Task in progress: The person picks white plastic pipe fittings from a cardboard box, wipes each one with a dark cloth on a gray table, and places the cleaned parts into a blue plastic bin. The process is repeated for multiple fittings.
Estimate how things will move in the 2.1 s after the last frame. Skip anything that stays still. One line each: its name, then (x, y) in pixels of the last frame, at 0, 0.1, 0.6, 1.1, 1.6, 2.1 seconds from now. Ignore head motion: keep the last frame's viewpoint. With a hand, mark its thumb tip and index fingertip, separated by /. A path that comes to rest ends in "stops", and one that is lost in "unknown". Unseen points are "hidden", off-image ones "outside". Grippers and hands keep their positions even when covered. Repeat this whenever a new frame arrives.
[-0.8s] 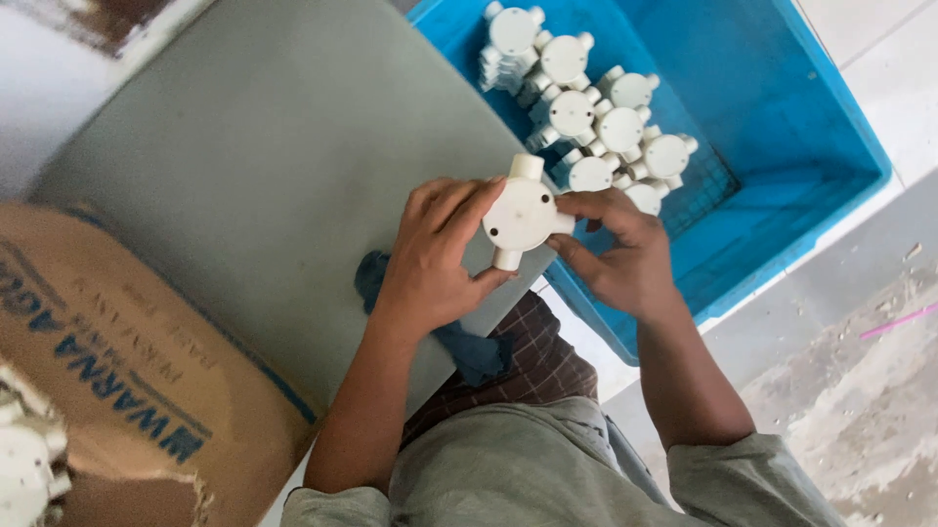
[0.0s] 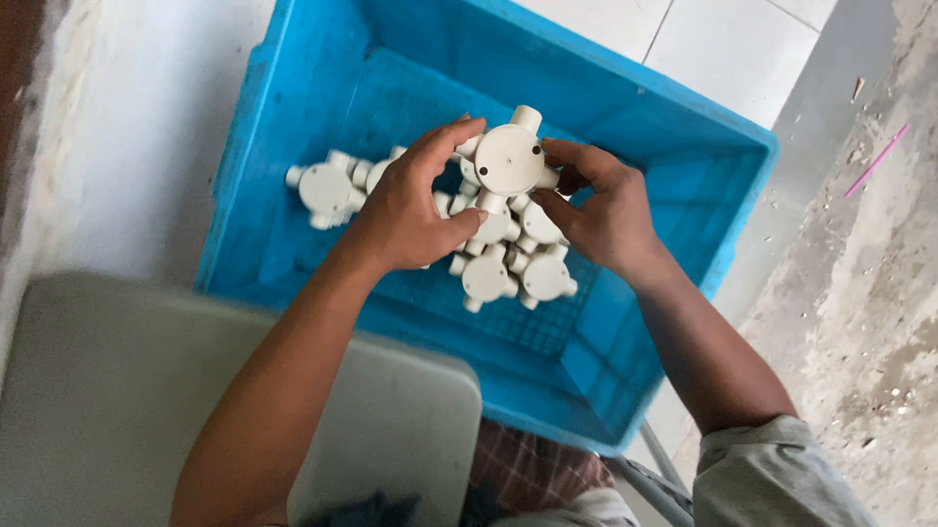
white round plastic pipe fitting: (509, 160) (509, 135) (488, 133) (487, 133) (482, 137) (482, 144)
left hand: (481, 218)/(483, 122) (485, 172)/(483, 91) (488, 121)/(477, 110) (495, 129)/(481, 117) (499, 138)/(480, 128) (475, 186)/(484, 142)
right hand: (536, 192)/(547, 147) (534, 169)/(541, 122) (521, 169)/(514, 130) (503, 163)/(509, 135) stops

